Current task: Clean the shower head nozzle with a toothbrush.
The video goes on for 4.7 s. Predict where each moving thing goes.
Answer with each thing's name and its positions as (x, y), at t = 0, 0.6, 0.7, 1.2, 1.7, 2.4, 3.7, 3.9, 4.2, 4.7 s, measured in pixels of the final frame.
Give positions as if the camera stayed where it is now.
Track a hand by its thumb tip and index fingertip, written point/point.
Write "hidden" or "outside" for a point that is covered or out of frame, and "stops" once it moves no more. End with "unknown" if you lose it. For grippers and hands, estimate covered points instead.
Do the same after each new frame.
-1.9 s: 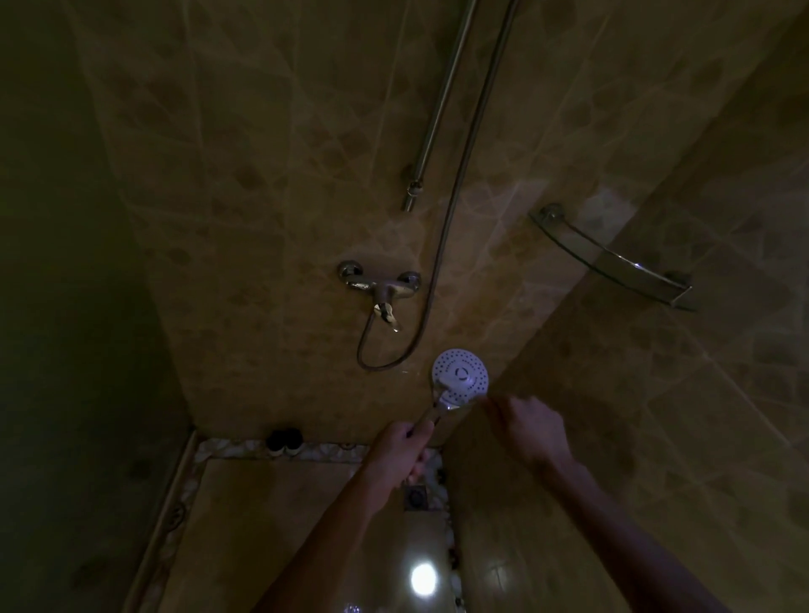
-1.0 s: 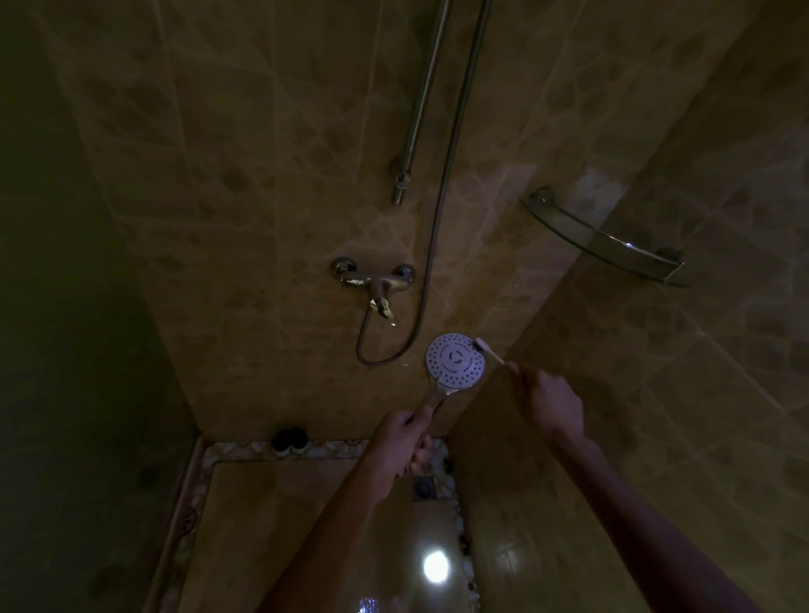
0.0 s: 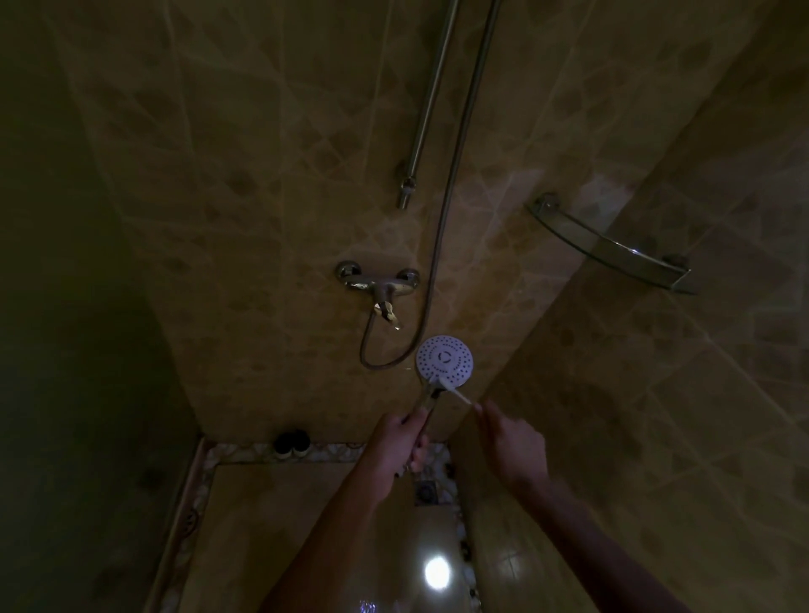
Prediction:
round chrome shower head: (441, 370) (446, 372) (447, 373) (451, 375) (446, 371) (434, 367) (439, 377) (452, 377) (461, 380) (460, 382)
white toothbrush with dark bristles: (466, 401) (501, 375) (505, 376) (487, 389) (497, 369) (468, 394) (465, 392) (493, 363) stops
right hand: (479, 410)/(484, 422) (515, 383)/(521, 403) (517, 387)/(525, 406) (505, 397)/(511, 405) (511, 380)/(514, 391) (482, 405)/(487, 415) (480, 400)/(484, 406) (504, 365)/(506, 377) (503, 362)/(510, 379) (501, 358)/(506, 368)

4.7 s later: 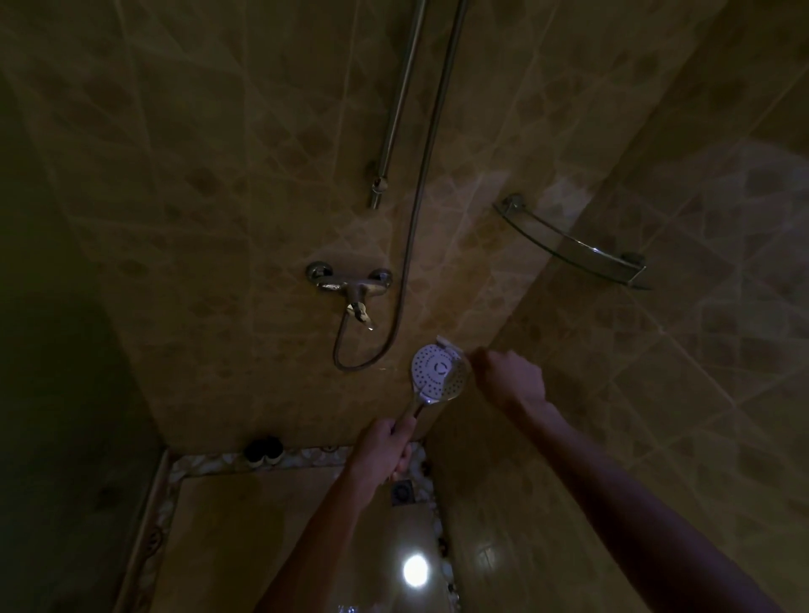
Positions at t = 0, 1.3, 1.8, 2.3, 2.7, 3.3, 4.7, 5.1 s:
round chrome shower head: (435, 380) (422, 385) (429, 380) (428, 384) (429, 375) (410, 375) (429, 387) (429, 387)
white toothbrush with dark bristles: (464, 356) (437, 382) (462, 360) (467, 368) (473, 366) (437, 401) (471, 374) (460, 379)
left hand: (413, 416)/(412, 441) (403, 414)/(402, 440) (407, 410)/(403, 438) (406, 413)/(407, 439) (410, 406)/(406, 435) (394, 408)/(393, 434) (406, 423)/(404, 449) (406, 422)/(404, 445)
right hand: (474, 355)/(478, 364) (445, 375)/(453, 374) (473, 361)/(477, 374) (478, 373)/(480, 389) (483, 373)/(484, 383) (452, 413)/(455, 413) (485, 382)/(487, 396) (471, 378)/(472, 389)

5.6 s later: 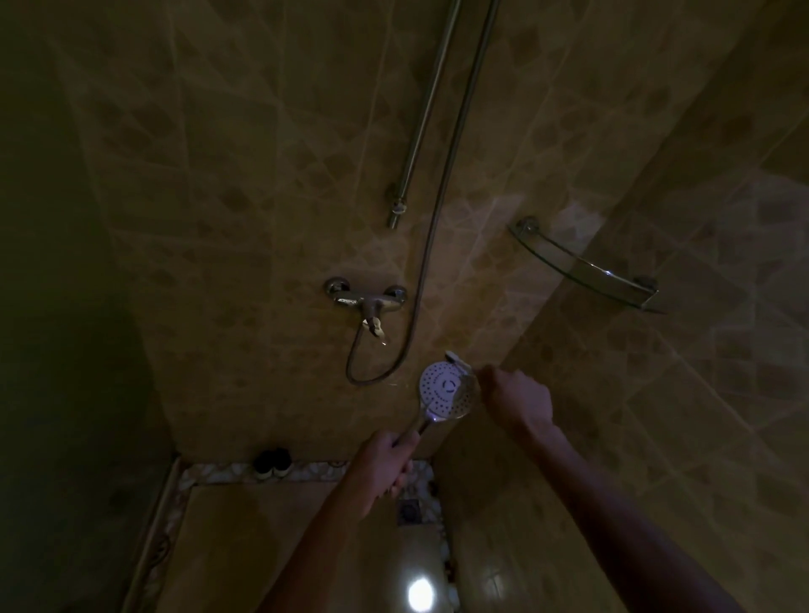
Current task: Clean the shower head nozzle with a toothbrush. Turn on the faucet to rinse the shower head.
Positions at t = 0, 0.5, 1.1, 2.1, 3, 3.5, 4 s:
round chrome shower head: (442, 399) (433, 396) (442, 389) (516, 280) (512, 279) (483, 281) (412, 157)
white toothbrush with dark bristles: (473, 369) (462, 373) (475, 381) (641, 220) (597, 260) (598, 255) (587, 246)
left hand: (417, 432)/(413, 454) (409, 428)/(406, 451) (419, 419)/(418, 443) (503, 316)/(506, 332) (503, 313)/(508, 334) (475, 318)/(481, 335) (396, 217)/(408, 229)
right hand: (485, 372)/(485, 379) (471, 379)/(475, 392) (481, 387)/(481, 402) (642, 232)/(636, 249) (608, 265)/(602, 264) (603, 254)/(600, 251) (519, 170)/(515, 171)

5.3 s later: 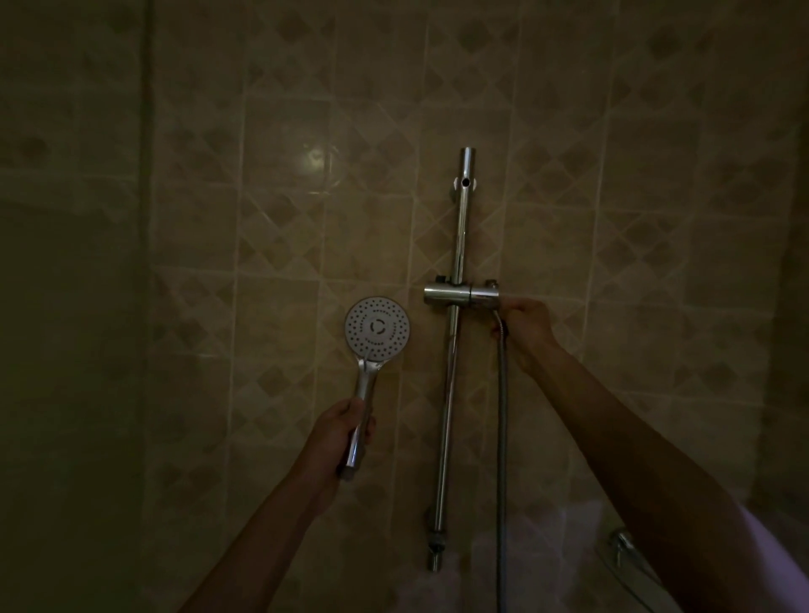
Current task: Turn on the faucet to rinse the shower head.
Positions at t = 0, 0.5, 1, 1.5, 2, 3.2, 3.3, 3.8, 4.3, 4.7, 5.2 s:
round chrome shower head: (374, 343) (385, 345) (396, 440) outside outside outside outside outside outside outside outside
flexible metal shower hose: (502, 543) (532, 545) outside outside outside outside outside outside outside outside outside
left hand: (363, 400)/(377, 417) (368, 404)/(381, 424) (390, 517)/(405, 536) outside outside outside outside outside outside outside outside
right hand: (502, 315)/(490, 315) (515, 265)/(509, 281) (509, 463)/(502, 491) outside outside outside outside outside outside outside outside

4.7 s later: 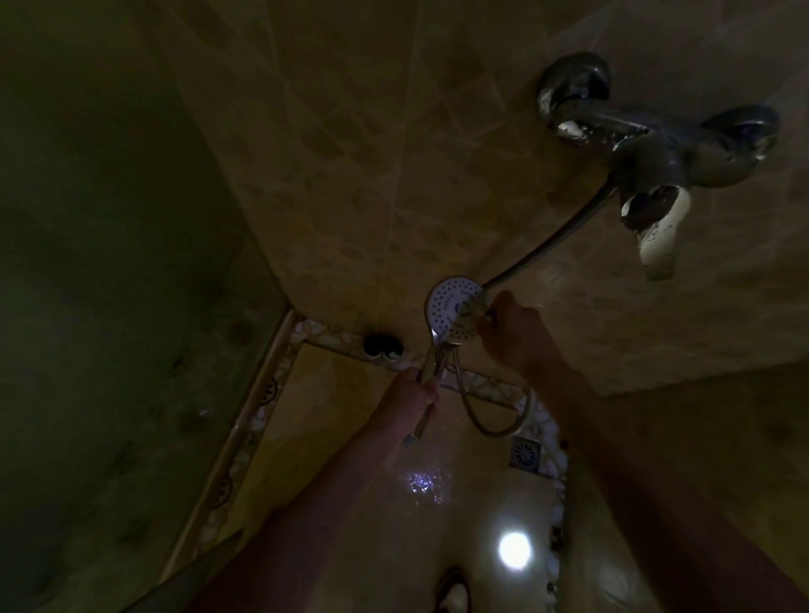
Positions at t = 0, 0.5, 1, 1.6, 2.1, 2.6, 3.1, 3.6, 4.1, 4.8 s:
round chrome shower head: (453, 320) (452, 323) (451, 323) (455, 324) (459, 327) (463, 327) (466, 327) (471, 328) (474, 328) (468, 331)
flexible metal shower hose: (479, 427) (473, 441) (491, 432) (472, 448) (499, 434) (483, 448) (486, 449) (497, 451) (481, 455) (493, 454)
left hand: (435, 383)/(437, 385) (432, 386)/(438, 387) (436, 385)/(441, 388) (437, 386)/(441, 390) (439, 391)/(444, 393) (438, 398)/(444, 397) (440, 398)/(447, 392) (445, 398)/(452, 394) (447, 393)/(452, 391) (444, 400)/(453, 391)
right hand: (479, 315)/(496, 311) (474, 315)/(488, 303) (477, 320)/(491, 315) (486, 312)/(500, 309) (477, 329)/(491, 318) (480, 334)/(489, 330) (476, 338)/(488, 338) (487, 342)/(500, 348) (506, 348)/(512, 352) (492, 344)/(497, 340)

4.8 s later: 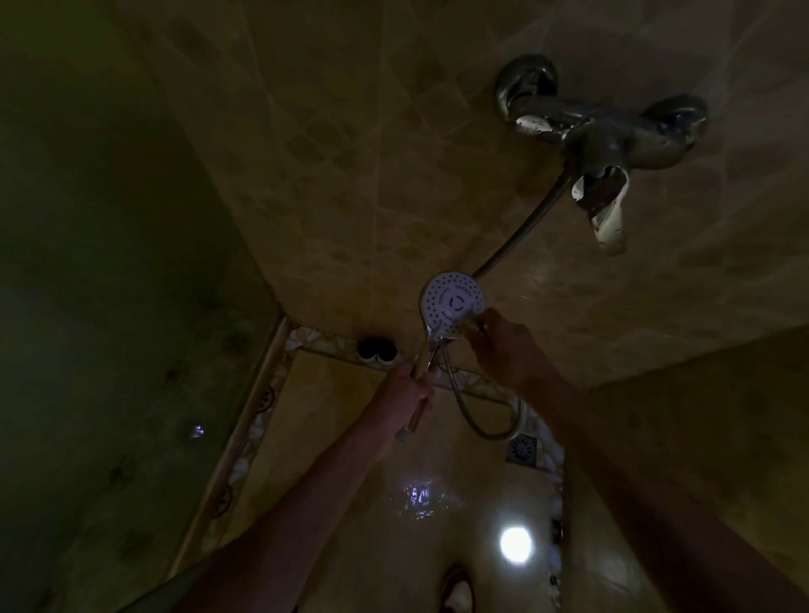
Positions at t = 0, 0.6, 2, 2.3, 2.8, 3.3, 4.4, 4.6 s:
round chrome shower head: (449, 316) (443, 321) (449, 317) (448, 318) (453, 318) (458, 312) (461, 201) (513, 104)
flexible metal shower hose: (478, 430) (469, 432) (468, 437) (467, 439) (474, 434) (480, 448) (553, 423) (547, 513)
chrome faucet lever: (605, 210) (605, 210) (605, 210) (605, 210) (605, 210) (605, 210) (605, 210) (648, 195)
left hand: (430, 382)/(438, 372) (424, 382)/(429, 383) (431, 381)/(434, 382) (431, 380)/(438, 380) (434, 381)/(439, 381) (439, 379)/(444, 379) (445, 315)/(447, 328) (496, 289)/(514, 300)
right hand: (472, 326)/(477, 323) (466, 319)/(465, 318) (471, 338)/(484, 362) (482, 309)/(490, 330) (492, 314)/(477, 290) (492, 317)/(485, 318) (566, 264)/(582, 299) (619, 252)/(630, 305)

